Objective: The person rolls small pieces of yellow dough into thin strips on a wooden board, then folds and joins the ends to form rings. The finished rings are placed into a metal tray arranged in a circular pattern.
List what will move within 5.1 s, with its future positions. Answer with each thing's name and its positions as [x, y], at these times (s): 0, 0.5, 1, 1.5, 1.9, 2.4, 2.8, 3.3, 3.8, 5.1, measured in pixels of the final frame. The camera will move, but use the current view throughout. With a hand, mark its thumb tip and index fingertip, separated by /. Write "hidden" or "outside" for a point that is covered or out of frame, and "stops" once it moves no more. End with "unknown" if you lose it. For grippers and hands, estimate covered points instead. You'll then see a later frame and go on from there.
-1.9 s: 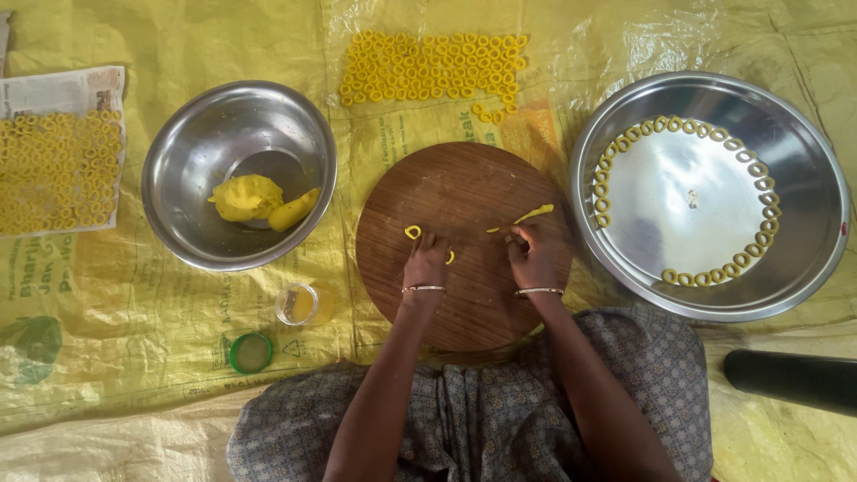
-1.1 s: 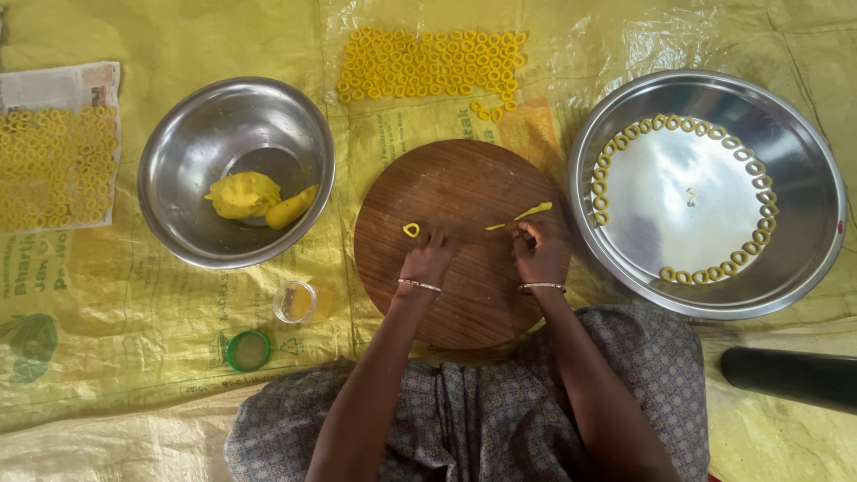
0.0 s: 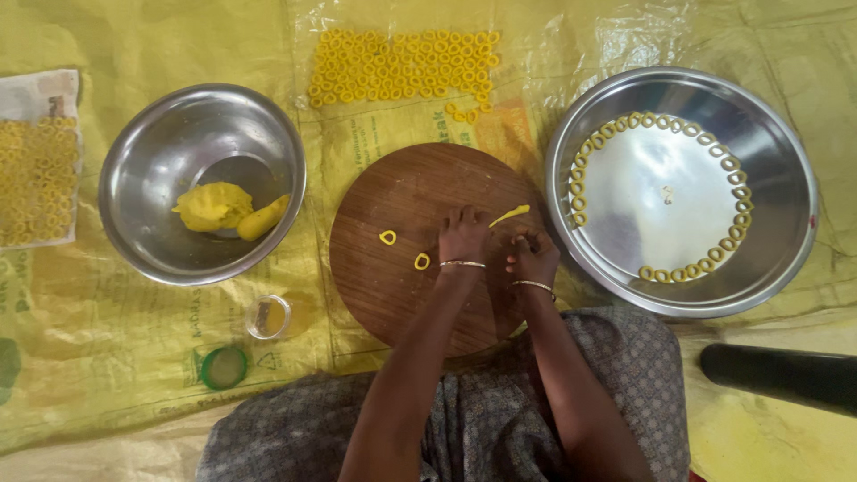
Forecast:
small yellow dough ring: hidden hidden hidden hidden hidden hidden hidden [497, 215] [451, 238] [404, 262]
left hand: [482, 225]/[481, 215] [495, 216]/[485, 217] [492, 209]/[483, 220] [490, 212]/[493, 216] [494, 213]/[492, 213] [497, 214]/[497, 214] [499, 218]/[493, 213] [499, 217]/[491, 205] [448, 233]/[441, 230] [406, 260]/[409, 250]
right hand: [520, 239]/[519, 233] [495, 240]/[501, 230] [503, 237]/[502, 229] [507, 229]/[510, 225] [507, 227]/[510, 223] [508, 221]/[513, 215] [514, 223]/[514, 212] [509, 225]/[509, 211] [487, 233]/[492, 223] [426, 258]/[422, 256]

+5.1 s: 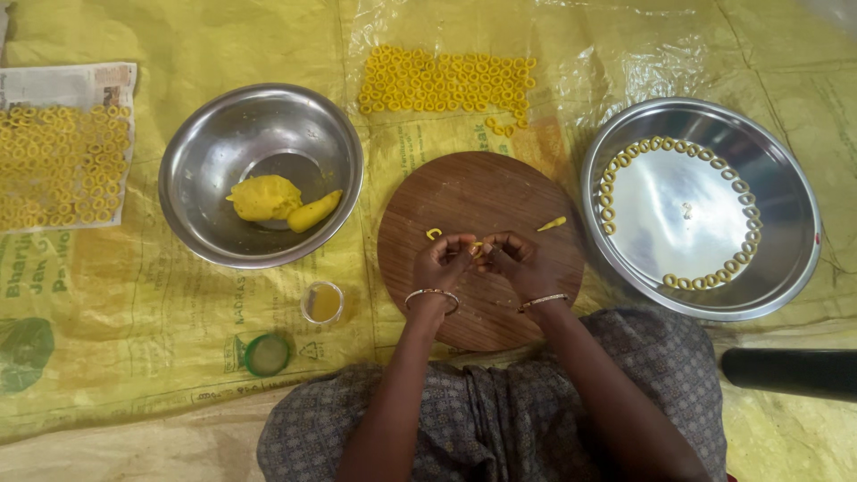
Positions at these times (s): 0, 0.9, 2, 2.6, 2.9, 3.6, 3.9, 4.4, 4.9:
oval yellow dough ring: [481, 253] [481, 253] [481, 253] [481, 253] [481, 253] [493, 259] [493, 258] [519, 246] hidden
small yellow dough ring: [477, 246] [628, 211] [622, 243] stops
left hand: [475, 246]/[474, 238] [481, 246]/[477, 235] [486, 257]/[485, 248] [466, 245]/[464, 241] [467, 257]/[462, 251] [487, 257]/[483, 254] [490, 257]/[484, 251] [510, 266]/[502, 248] [504, 265]/[496, 252]
right hand: [488, 247]/[481, 246] [632, 208]/[634, 206] [633, 238]/[630, 239] [644, 233]/[645, 235] [577, 239]/[572, 226] [506, 271]/[505, 261] [506, 261]/[497, 255] [532, 248]/[534, 241] [651, 250]/[651, 251]

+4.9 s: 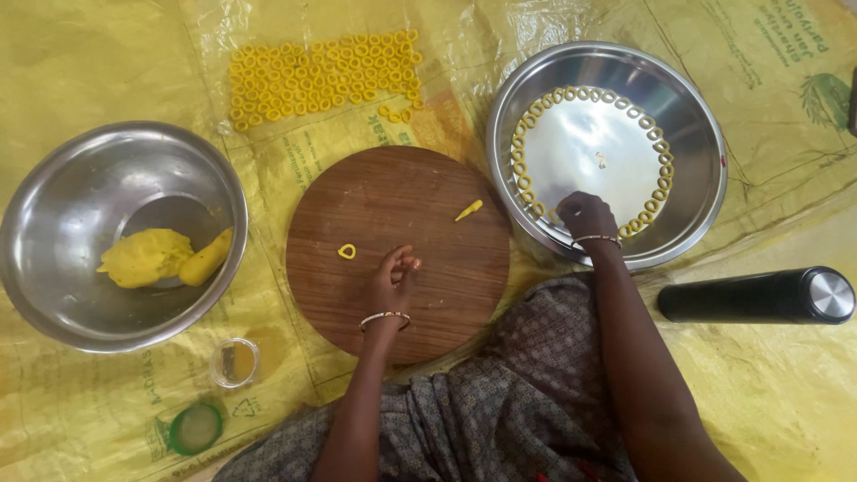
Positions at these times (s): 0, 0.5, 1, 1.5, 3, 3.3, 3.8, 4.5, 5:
teardrop-shaped yellow dough ring: [347, 252] [347, 252] [347, 252] [347, 252] [415, 249] [429, 240] [585, 193] hidden hidden
left hand: [417, 262]/[408, 248] [414, 263]/[408, 248] [413, 264]/[406, 247] [328, 257]/[331, 253] [409, 253]/[405, 247] [413, 247]/[407, 230] [524, 256]/[503, 225] [523, 200]/[501, 172] [434, 276]/[422, 247]
right hand: [561, 209]/[562, 209] [560, 214]/[555, 213] [558, 206]/[553, 209] [547, 198]/[540, 193] [427, 252]/[420, 248] [439, 240]/[436, 241] [586, 193]/[590, 194] [553, 199]/[554, 198] [550, 195]/[545, 196]

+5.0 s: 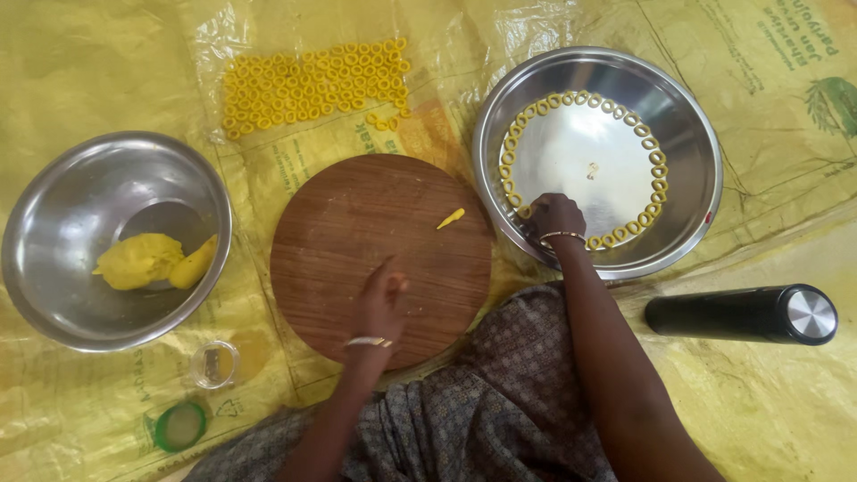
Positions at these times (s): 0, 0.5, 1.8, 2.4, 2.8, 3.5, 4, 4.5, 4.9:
yellow dough strip: [451, 218] [451, 218] [354, 265] [373, 270] [373, 267] hidden hidden hidden [367, 254]
left hand: [406, 285]/[395, 256] [331, 297]/[318, 270] [299, 278]/[287, 255] [297, 279]/[282, 254] [298, 279]/[284, 254] [297, 279]/[284, 255] [303, 279]/[291, 255] [305, 277]/[295, 254] [309, 276]/[299, 254]
right hand: [536, 207]/[533, 208] [540, 199]/[533, 193] [347, 319]/[335, 282] [372, 302]/[358, 271] [374, 314]/[353, 281] [354, 301]/[348, 262] [352, 296]/[346, 253] [358, 288]/[351, 248] [351, 285]/[346, 242]

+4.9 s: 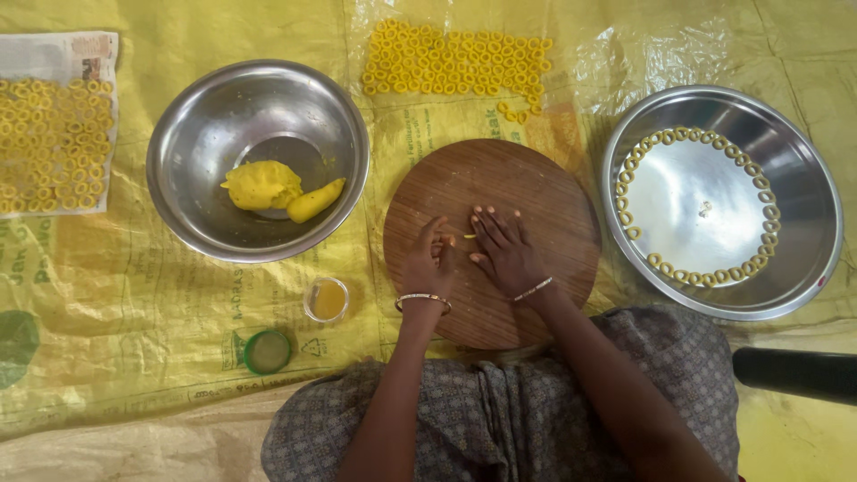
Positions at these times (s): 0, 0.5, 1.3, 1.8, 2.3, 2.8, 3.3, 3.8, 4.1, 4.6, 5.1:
yellow dough strip: [482, 236] [484, 236] [501, 243] [500, 241] [501, 237] [503, 234] [500, 229] [503, 227] [507, 227] stops
right hand: [473, 259]/[477, 217] [478, 259]/[482, 219] [497, 285]/[502, 242] [501, 276]/[507, 235] [507, 265]/[512, 226] [508, 259]/[514, 221] [506, 251]/[516, 213] [509, 251]/[521, 210] [513, 252]/[527, 210] [519, 254]/[532, 211] [525, 254]/[540, 212]

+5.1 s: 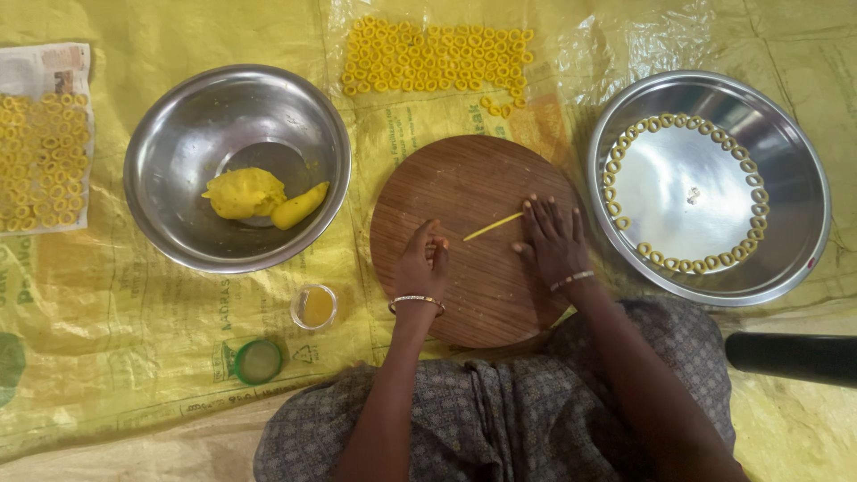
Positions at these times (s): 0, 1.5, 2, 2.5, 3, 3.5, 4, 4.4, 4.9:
yellow dough strip: [502, 222] [511, 222] [515, 223] [516, 221] [521, 220] [528, 222] [529, 216] [529, 216] [536, 211]
right hand: [515, 245]/[529, 202] [530, 245]/[548, 202] [537, 246]/[555, 203] [539, 244]/[560, 199] [546, 241]/[566, 196] [557, 239]/[579, 196] [580, 217]/[577, 191] [581, 205]/[579, 184] [584, 193]/[585, 182]

